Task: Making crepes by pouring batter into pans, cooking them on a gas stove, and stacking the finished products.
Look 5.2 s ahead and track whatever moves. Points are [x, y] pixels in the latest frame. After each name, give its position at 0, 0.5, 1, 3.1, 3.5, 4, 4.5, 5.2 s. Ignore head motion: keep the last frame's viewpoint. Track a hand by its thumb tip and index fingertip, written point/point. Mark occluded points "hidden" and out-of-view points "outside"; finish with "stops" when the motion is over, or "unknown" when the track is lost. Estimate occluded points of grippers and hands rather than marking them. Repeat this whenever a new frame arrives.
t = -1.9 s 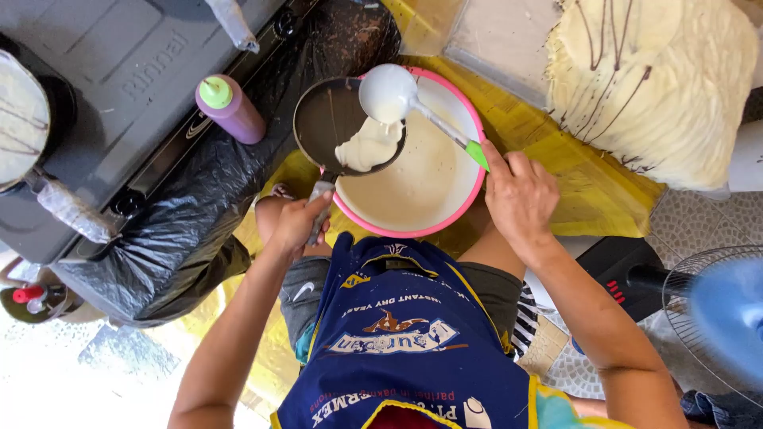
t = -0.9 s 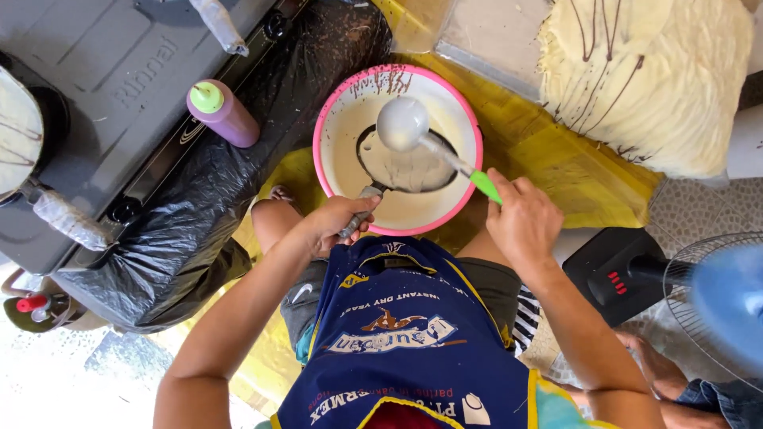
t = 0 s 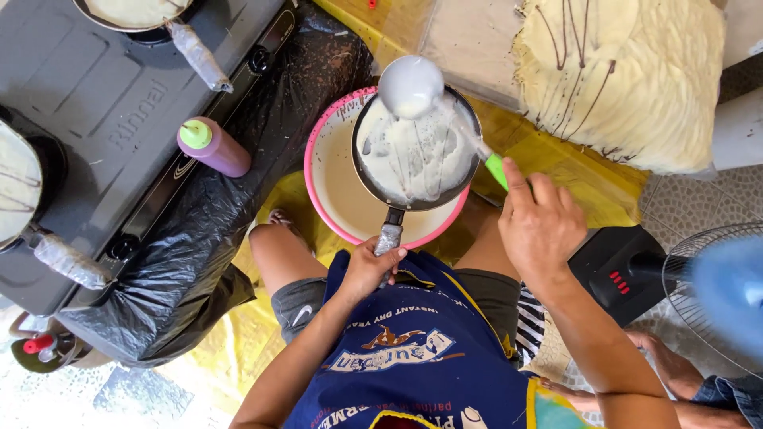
small frying pan with wrapped handle: [416, 148] [411, 142] [386, 153] outside stops
small frying pan with wrapped handle: [135, 10] [135, 10] [135, 10] outside outside outside outside [87, 171]
ladle with green handle: [459, 124] [449, 142] [435, 218] [445, 228] stops
purple squeeze bottle with green cap: [215, 147] [215, 147] [215, 147] [215, 147] [215, 147] [215, 147] [215, 147] [229, 137]
crepe with chocolate stripes: [135, 8] [135, 8] [135, 8] [585, 14] [579, 21] [572, 29] [566, 37] [566, 37]
left hand: [404, 250]/[396, 255] [378, 231]/[373, 242] [332, 218]/[310, 231] [310, 140]/[358, 167] [324, 219]/[344, 226] [352, 222]/[365, 228] [367, 242]/[372, 248] [254, 260]/[252, 263]
right hand: [521, 188]/[507, 165] [501, 196]/[507, 166] [466, 238]/[465, 229] [558, 146]/[554, 130] [622, 120]/[636, 77] [652, 65]/[654, 16] outside [274, 217]/[286, 213]

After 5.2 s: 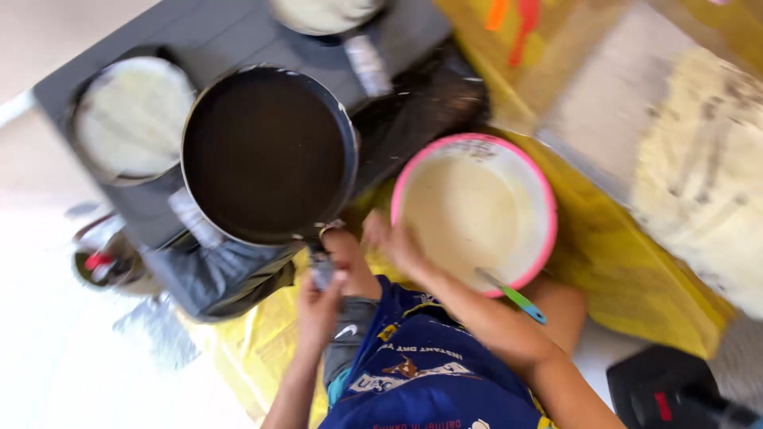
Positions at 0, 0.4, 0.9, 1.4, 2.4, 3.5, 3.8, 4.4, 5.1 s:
small frying pan with wrapped handle: [269, 155] [266, 198] [461, 231] [439, 213] [410, 199] [441, 178] [442, 179] [490, 204] [501, 218]
ladle with green handle: [508, 293] [508, 293] [508, 293] [508, 293] [489, 278] [527, 210] [532, 195] [524, 223] [541, 239]
purple squeeze bottle with green cap: [357, 147] [369, 146] [502, 244] [531, 233] [337, 147] stops
left hand: [349, 269]/[344, 270] [303, 310]/[303, 319] [424, 304]/[417, 313] [404, 297]/[400, 311] [385, 289]/[366, 302] [410, 242]/[404, 259] [414, 260]/[417, 277] [451, 249]/[446, 271] [450, 286]/[440, 296]
right hand: [367, 230]/[377, 229] [350, 161]/[381, 127] [496, 273]/[512, 247] [502, 241]/[535, 218] [512, 290]/[514, 295] [582, 275]/[577, 246] [590, 259]/[583, 233] [572, 285]/[568, 260] [577, 302]/[588, 279]

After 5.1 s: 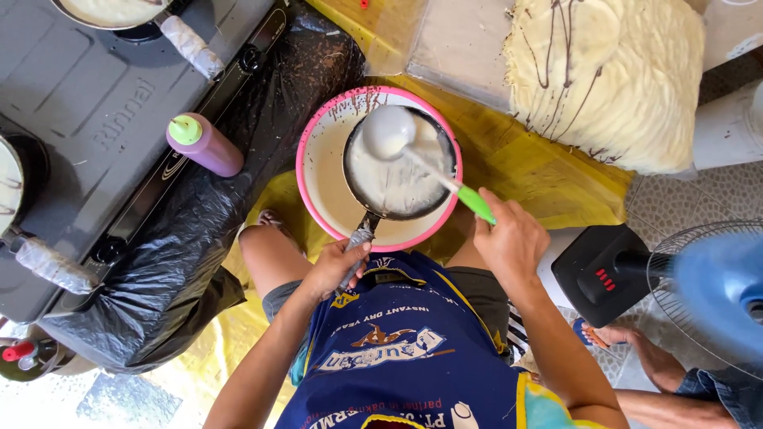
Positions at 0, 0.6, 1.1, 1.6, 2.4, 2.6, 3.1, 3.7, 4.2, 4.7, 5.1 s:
small frying pan with wrapped handle: [399, 162] [374, 163] [389, 182] [362, 171] outside outside outside outside stops
small frying pan with wrapped handle: [8, 188] [8, 188] [8, 188] [8, 188] [206, 68] [351, 110] [579, 52] [578, 38] [533, 7] [220, 77] [174, 139]
ladle with green handle: [429, 168] [427, 216] [426, 230] [431, 232] [438, 236] stops
crepe with chocolate stripes: [7, 188] [7, 188] [7, 188] [7, 188] [196, 68] [346, 109] [580, 49] [573, 50] stops
left hand: [370, 243]/[366, 257] [307, 237]/[298, 243] [320, 248]/[322, 248] [319, 229]/[318, 235] [70, 241]/[98, 249] [32, 244]/[66, 248] outside/[35, 254] [118, 299]/[177, 297] [326, 259]/[315, 273] [359, 233]/[338, 201] [319, 248]/[304, 223]
right hand: [482, 216]/[484, 191] [458, 238]/[460, 223] [435, 241]/[437, 231] [226, 248]/[211, 227] [304, 199]/[270, 192] [416, 220]/[386, 202] [547, 176]/[548, 157] [623, 130]/[633, 84] [633, 26]/outside [345, 191]/[334, 210] [370, 183]/[381, 190]

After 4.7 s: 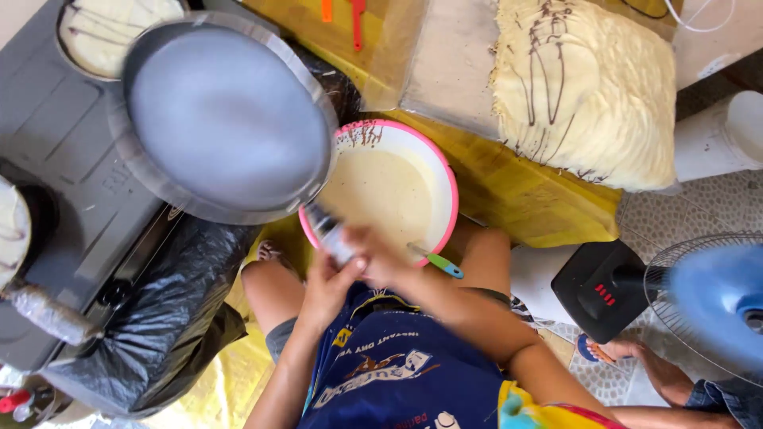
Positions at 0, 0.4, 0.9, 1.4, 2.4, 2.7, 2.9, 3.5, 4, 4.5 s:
small frying pan with wrapped handle: [223, 119] [188, 167] [181, 168] [194, 156] [363, 225] [365, 214] [359, 211] outside [278, 207] [340, 189]
ladle with green handle: [435, 260] [435, 260] [435, 260] [435, 260] [435, 260] [435, 260] [435, 260] [435, 260] [420, 249] [449, 213]
purple squeeze bottle with green cap: hidden hidden hidden hidden [385, 207] [417, 206] [445, 244] [201, 186] stops
left hand: [361, 261]/[340, 232] [323, 278]/[307, 254] [289, 277]/[292, 277] [301, 272]/[300, 275] [358, 303]/[358, 317] [363, 296]/[363, 310] [355, 295]/[357, 310] [195, 389]/[207, 390] [304, 299]/[304, 329] [319, 264]/[292, 281]
right hand: [346, 222]/[336, 240] [370, 212]/[380, 219] [545, 45]/[558, 50] [477, 72]/[471, 67] [389, 241]/[382, 189] [414, 241]/[420, 205] [410, 256]/[422, 215] [192, 217]/[204, 163] [443, 252]/[449, 256] [495, 227]/[496, 219]

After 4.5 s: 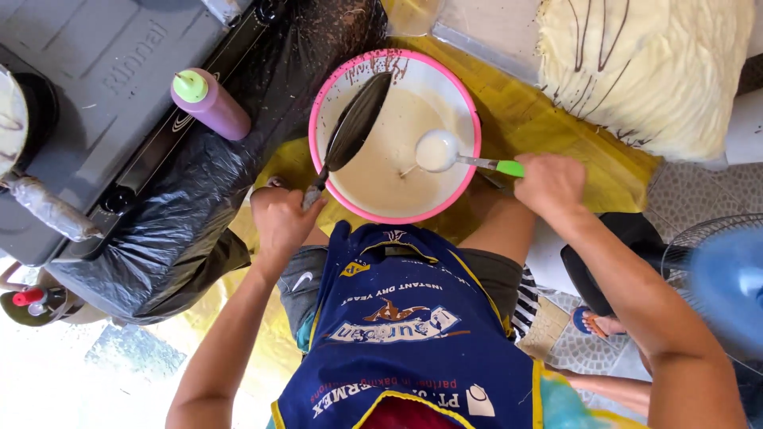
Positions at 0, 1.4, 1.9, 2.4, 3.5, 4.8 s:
small frying pan with wrapped handle: [222, 8] [222, 8] [222, 8] [222, 8] [222, 8] outside
small frying pan with wrapped handle: [356, 122] [392, 94] [417, 140] [424, 134] [397, 138] outside
ladle with green handle: [471, 160] [419, 128] [446, 129] [467, 118] [433, 199] [453, 207]
left hand: [327, 198]/[299, 212] [369, 174]/[377, 197] [383, 205]/[374, 224] [382, 215]/[379, 232] [331, 205]/[323, 210] outside
right hand: [517, 182]/[520, 174] [490, 179]/[481, 155] [486, 181]/[490, 158] [505, 179]/[516, 153] [450, 216]/[454, 208] [509, 79]/[486, 68]

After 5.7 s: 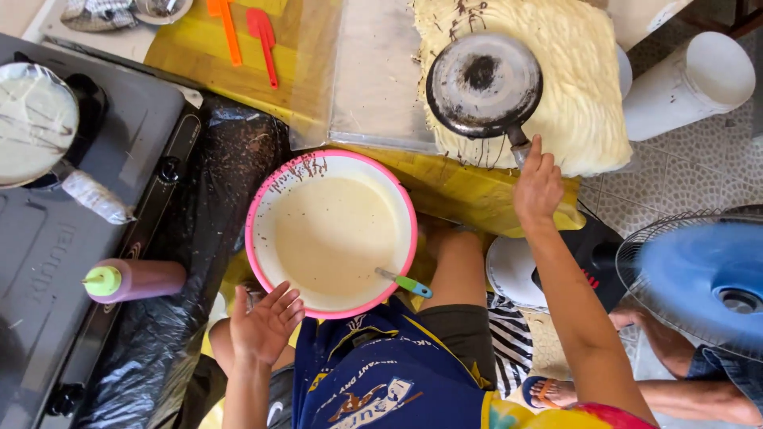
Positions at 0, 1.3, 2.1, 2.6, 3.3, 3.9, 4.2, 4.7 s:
small frying pan with wrapped handle: [484, 85] [22, 410] [314, 267] [231, 270] [167, 294] [286, 247] [286, 248] [250, 246]
ladle with green handle: [403, 281] [403, 281] [403, 281] [403, 281] [398, 265] [392, 248] [377, 265] [312, 239]
purple squeeze bottle with green cap: [135, 280] [137, 271] [368, 279] [334, 247] [224, 262] [143, 272] stops
left hand: [234, 288]/[287, 284] outside [337, 355]/[332, 361] [281, 368]/[278, 379] [245, 404]/[240, 401] [289, 332]/[268, 347] [288, 313]/[285, 332] [268, 304]/[275, 322]
right hand: [537, 167]/[540, 136] [138, 298]/[129, 256] [366, 304]/[372, 261] [297, 271]/[323, 221] [303, 283]/[300, 267] [443, 248]/[446, 246] [443, 271]/[439, 249] [408, 256]/[390, 234]

